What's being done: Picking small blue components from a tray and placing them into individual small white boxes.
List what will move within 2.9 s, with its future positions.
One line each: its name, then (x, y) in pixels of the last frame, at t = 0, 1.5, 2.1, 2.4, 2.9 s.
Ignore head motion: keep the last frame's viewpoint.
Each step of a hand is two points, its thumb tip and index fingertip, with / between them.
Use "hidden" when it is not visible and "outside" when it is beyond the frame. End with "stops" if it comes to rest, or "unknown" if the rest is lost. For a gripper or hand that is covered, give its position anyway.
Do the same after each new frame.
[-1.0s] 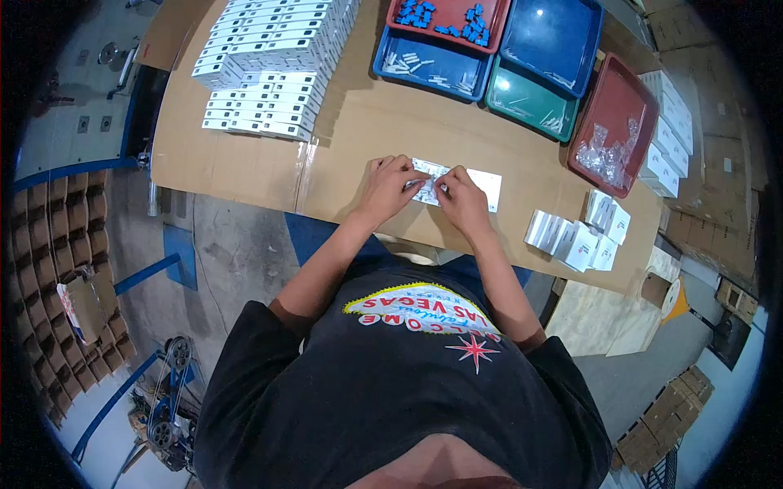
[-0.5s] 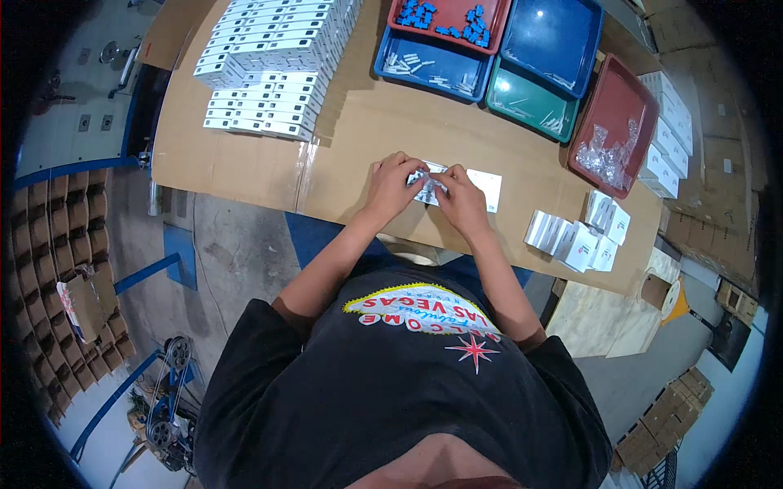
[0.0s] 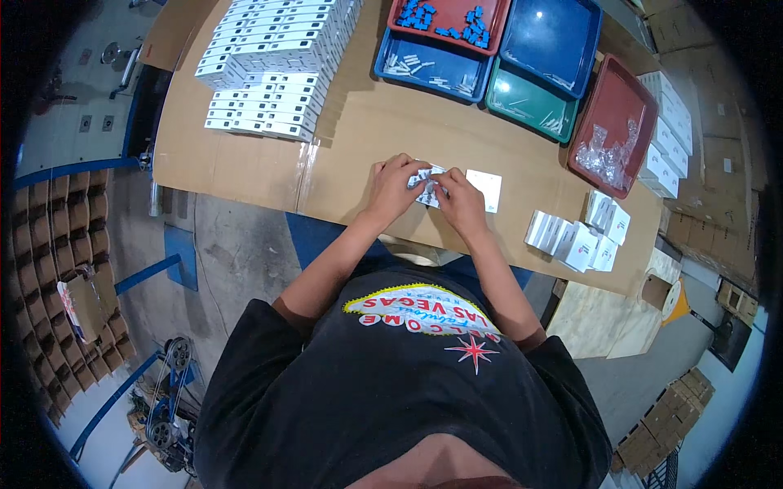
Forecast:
left hand: (422, 185)/(427, 173) (423, 191)/(416, 160) (422, 206)/(418, 163) (422, 205)/(418, 163) (420, 207)/(414, 157)
right hand: (437, 189)/(434, 179) (455, 182)/(452, 176) (437, 190)/(431, 180) (437, 189)/(431, 179) (462, 169)/(458, 161)

